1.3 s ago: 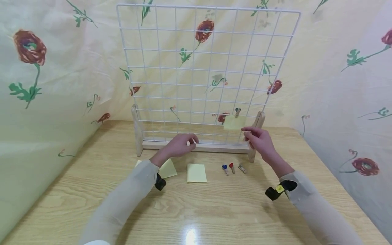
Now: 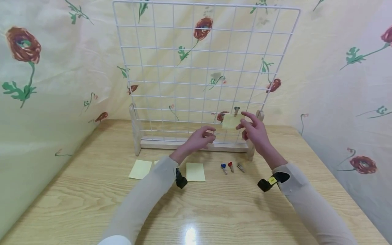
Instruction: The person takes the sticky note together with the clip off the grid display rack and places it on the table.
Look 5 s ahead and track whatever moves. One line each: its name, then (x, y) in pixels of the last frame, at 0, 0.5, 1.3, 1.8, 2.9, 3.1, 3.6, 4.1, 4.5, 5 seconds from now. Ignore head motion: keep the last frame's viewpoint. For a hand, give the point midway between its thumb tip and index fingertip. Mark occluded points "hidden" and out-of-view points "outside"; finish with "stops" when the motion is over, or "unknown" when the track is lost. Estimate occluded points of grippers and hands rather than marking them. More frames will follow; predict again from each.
yellow sticky note: (232, 121) (232, 121) (232, 121) (232, 123) (233, 124) (233, 125) (231, 128) (229, 130) (226, 131) (223, 131)
left hand: (222, 134) (228, 128) (232, 125) (232, 125) (232, 127) (232, 127) (231, 132) (228, 134) (225, 134) (221, 135)
right hand: (248, 115) (246, 109) stops

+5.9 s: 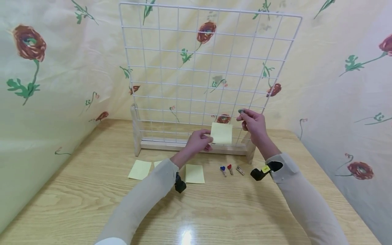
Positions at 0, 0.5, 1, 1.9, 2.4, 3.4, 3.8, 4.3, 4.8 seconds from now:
yellow sticky note: (221, 133) (215, 133) (209, 134) (189, 136) (180, 137) (157, 142) (148, 146) (139, 152) (129, 156)
small wooden clip with green heart: (241, 112) (240, 112) (239, 117) (240, 125) (241, 131) (243, 141) (246, 149) (251, 157) (251, 159)
left hand: (219, 137) (214, 136) (207, 137) (187, 140) (177, 139) (153, 145) (145, 148) (135, 154) (125, 157)
right hand: (246, 112) (245, 112) (244, 117) (246, 125) (247, 131) (249, 141) (253, 148) (257, 156) (258, 159)

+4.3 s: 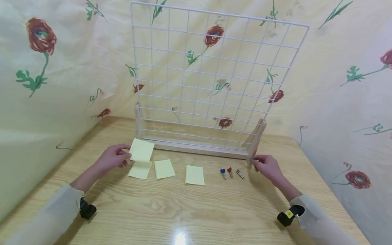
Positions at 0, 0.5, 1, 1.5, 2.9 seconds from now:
yellow sticky note: (141, 150) (131, 154) (122, 157) (118, 161) (119, 164)
small wooden clip with green heart: (252, 161) (252, 162) (253, 166) (252, 166) (251, 171)
left hand: (138, 152) (127, 155) (118, 157) (114, 160) (113, 161)
right hand: (258, 160) (259, 163) (259, 165) (258, 167) (258, 170)

